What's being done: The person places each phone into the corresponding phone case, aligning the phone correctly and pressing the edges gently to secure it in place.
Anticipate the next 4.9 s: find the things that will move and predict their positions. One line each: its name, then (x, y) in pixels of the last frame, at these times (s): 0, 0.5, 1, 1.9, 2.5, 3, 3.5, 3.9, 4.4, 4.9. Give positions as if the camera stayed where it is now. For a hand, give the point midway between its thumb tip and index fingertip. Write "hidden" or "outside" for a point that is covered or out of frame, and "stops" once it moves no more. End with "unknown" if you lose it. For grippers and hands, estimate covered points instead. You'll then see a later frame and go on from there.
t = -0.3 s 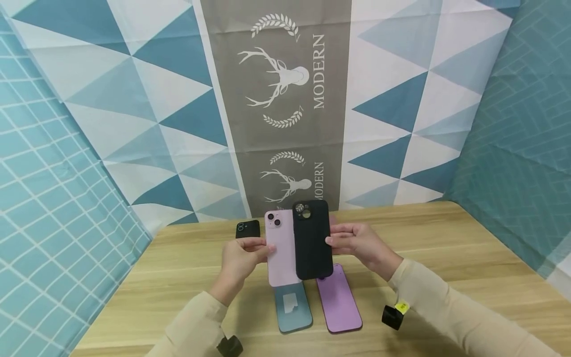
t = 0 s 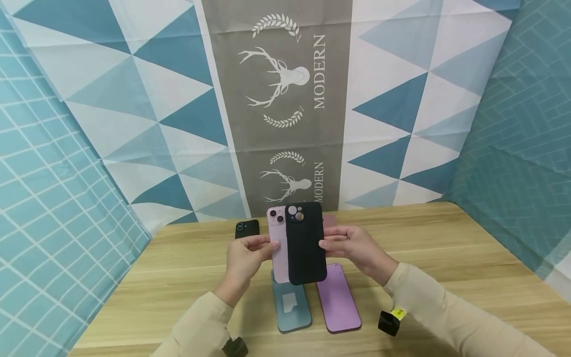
black phone case: (305, 243) (303, 246) (300, 250) (300, 257) (297, 236) (304, 233) (302, 236) (301, 238) (309, 248) (304, 258)
left hand: (271, 244) (276, 245) (277, 248) (283, 253) (280, 235) (288, 258) (288, 265) (288, 268) (292, 281) (284, 267)
right hand: (316, 240) (313, 241) (310, 243) (310, 249) (307, 261) (311, 257) (309, 260) (307, 262) (310, 261) (307, 268)

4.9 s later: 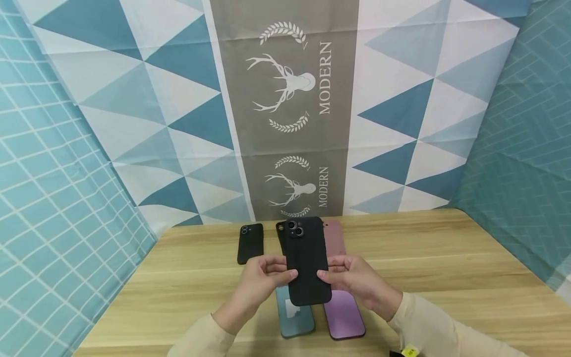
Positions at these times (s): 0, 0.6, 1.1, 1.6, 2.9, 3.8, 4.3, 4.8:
black phone case: (308, 261) (308, 259) (312, 267) (314, 279) (313, 283) (311, 288) (314, 293) (311, 297)
left hand: (288, 270) (291, 271) (296, 279) (296, 284) (296, 275) (291, 268) (295, 276) (294, 272)
right hand: (311, 272) (311, 267) (317, 257) (318, 267) (314, 262) (314, 267) (314, 264) (311, 270)

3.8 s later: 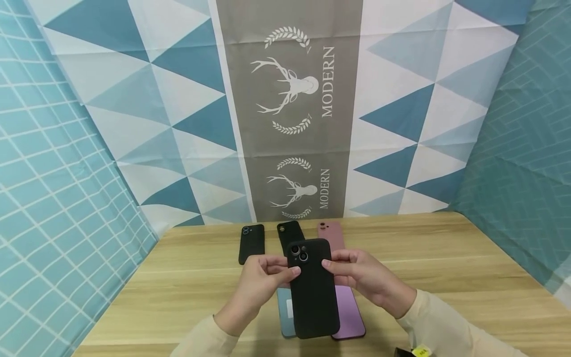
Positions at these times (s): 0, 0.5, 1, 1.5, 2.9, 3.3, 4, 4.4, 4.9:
black phone case: (313, 288) (316, 292) (313, 297) (309, 298) (312, 309) (312, 306) (313, 290) (311, 281) (307, 272)
right hand: (316, 267) (316, 264) (313, 270) (311, 265) (313, 270) (313, 271) (316, 274) (316, 267) (313, 282)

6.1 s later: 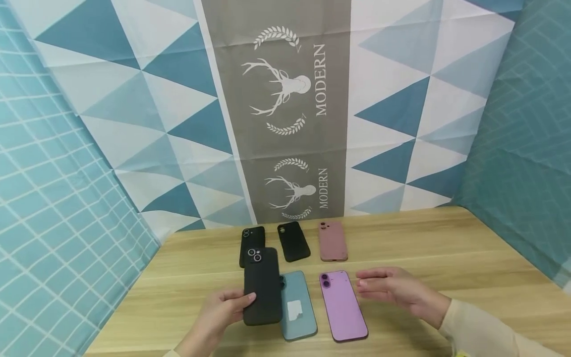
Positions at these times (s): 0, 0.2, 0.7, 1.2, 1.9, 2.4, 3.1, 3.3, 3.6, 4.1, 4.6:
black phone case: (262, 287) (255, 291) (247, 297) (245, 299) (246, 301) (244, 302) (244, 306) stops
left hand: (250, 297) (241, 301) (235, 308) (234, 310) (233, 314) (228, 321) (227, 321) (234, 307) (263, 298) (293, 306) (301, 314)
right hand: (354, 283) (364, 284) (357, 282) (344, 260) (342, 240) (331, 240) (334, 241) (331, 237) (326, 239) (321, 244) (323, 244)

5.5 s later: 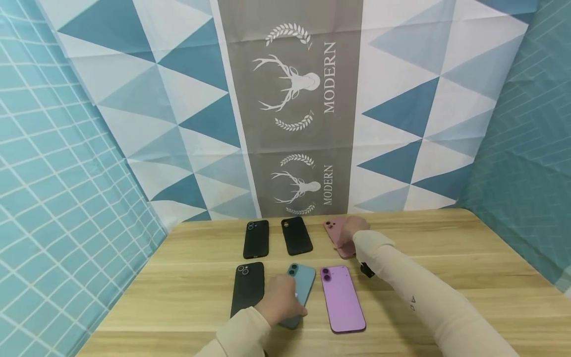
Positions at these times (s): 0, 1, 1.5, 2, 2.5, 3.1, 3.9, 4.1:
blue phone with white sticker: (297, 295) (291, 296) (290, 297) (286, 286) (292, 268) (292, 262) (292, 265) hidden
pink phone case: (342, 238) (347, 238) (352, 233) (347, 232) (318, 242) (308, 253) stops
left hand: (295, 308) (280, 295) (278, 290) (271, 279) (274, 264) (282, 254) (285, 251) (286, 248)
right hand: (339, 239) (352, 234) (360, 232) (354, 232) (326, 242) (317, 253) stops

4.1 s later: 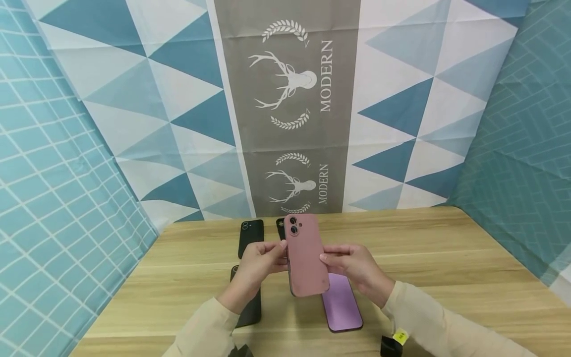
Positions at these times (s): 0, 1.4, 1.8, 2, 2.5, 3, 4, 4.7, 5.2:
pink phone case: (306, 255) (298, 248) (299, 250) (299, 249) (304, 243) (302, 245) (303, 240) (302, 238) (309, 252)
left hand: (284, 249) (279, 246) (280, 248) (281, 249) (292, 265) (292, 271) (291, 270) (290, 264) (297, 280)
right hand: (316, 255) (310, 272) (310, 273) (312, 273) (313, 268) (313, 270) (312, 267) (312, 262) (313, 261)

